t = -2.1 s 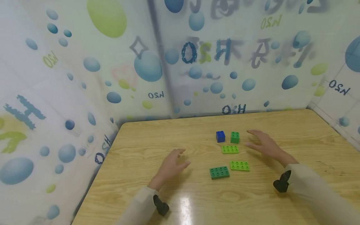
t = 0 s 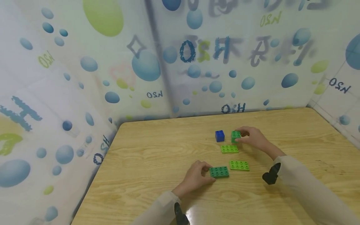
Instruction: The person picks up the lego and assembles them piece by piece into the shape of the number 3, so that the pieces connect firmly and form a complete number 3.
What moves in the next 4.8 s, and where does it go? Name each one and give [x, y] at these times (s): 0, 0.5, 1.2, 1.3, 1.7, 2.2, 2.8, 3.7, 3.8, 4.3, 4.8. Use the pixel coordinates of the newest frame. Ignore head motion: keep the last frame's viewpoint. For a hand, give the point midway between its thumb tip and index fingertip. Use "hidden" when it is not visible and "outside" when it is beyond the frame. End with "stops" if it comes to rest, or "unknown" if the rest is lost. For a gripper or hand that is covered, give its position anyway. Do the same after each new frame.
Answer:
green square lego brick: [236, 136] [233, 144] [224, 162] [223, 164] [223, 167] stops
right hand: [232, 135] [229, 143] [220, 162] [220, 163] [219, 166] stops

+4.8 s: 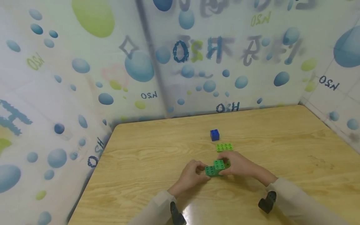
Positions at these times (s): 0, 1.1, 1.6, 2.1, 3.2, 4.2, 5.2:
lime green flat lego plate: [228, 164] [228, 164] [228, 164] [232, 163] [233, 162] [224, 157] [215, 163]
right hand: [214, 168] [227, 162] [235, 161] [235, 163] [234, 163] [225, 158] [216, 163]

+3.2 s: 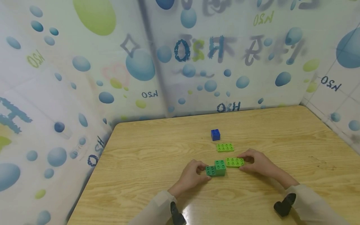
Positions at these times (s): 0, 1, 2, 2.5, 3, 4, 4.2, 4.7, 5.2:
lime green flat lego plate: [235, 162] [226, 157] [216, 163] stops
right hand: [235, 163] [226, 158] [217, 163] [217, 163] [216, 164] [217, 165] [217, 165] [216, 164] [219, 159]

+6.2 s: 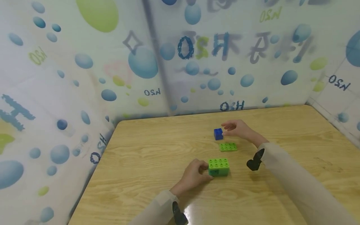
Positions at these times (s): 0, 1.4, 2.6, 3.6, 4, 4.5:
blue square lego brick: [218, 134] [218, 133] [220, 136] [219, 149] [221, 153] [222, 157]
right hand: [220, 129] [215, 131] [217, 134] [215, 147] [217, 150] [219, 154]

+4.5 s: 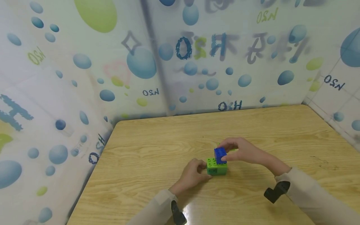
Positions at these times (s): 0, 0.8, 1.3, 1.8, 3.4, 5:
lime green flat lego plate: [232, 150] [232, 150] [232, 150] [232, 150] [232, 150] [227, 144]
right hand: [217, 153] [219, 156] [218, 157] [219, 158] [229, 148] [228, 146]

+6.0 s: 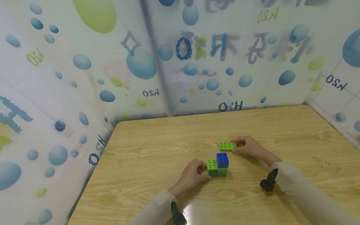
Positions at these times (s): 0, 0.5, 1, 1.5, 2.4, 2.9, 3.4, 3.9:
lime green flat lego plate: [227, 146] [227, 146] [225, 145] [224, 146] [219, 154] stops
right hand: [229, 146] [229, 146] [227, 146] [226, 147] [221, 154] [220, 156] stops

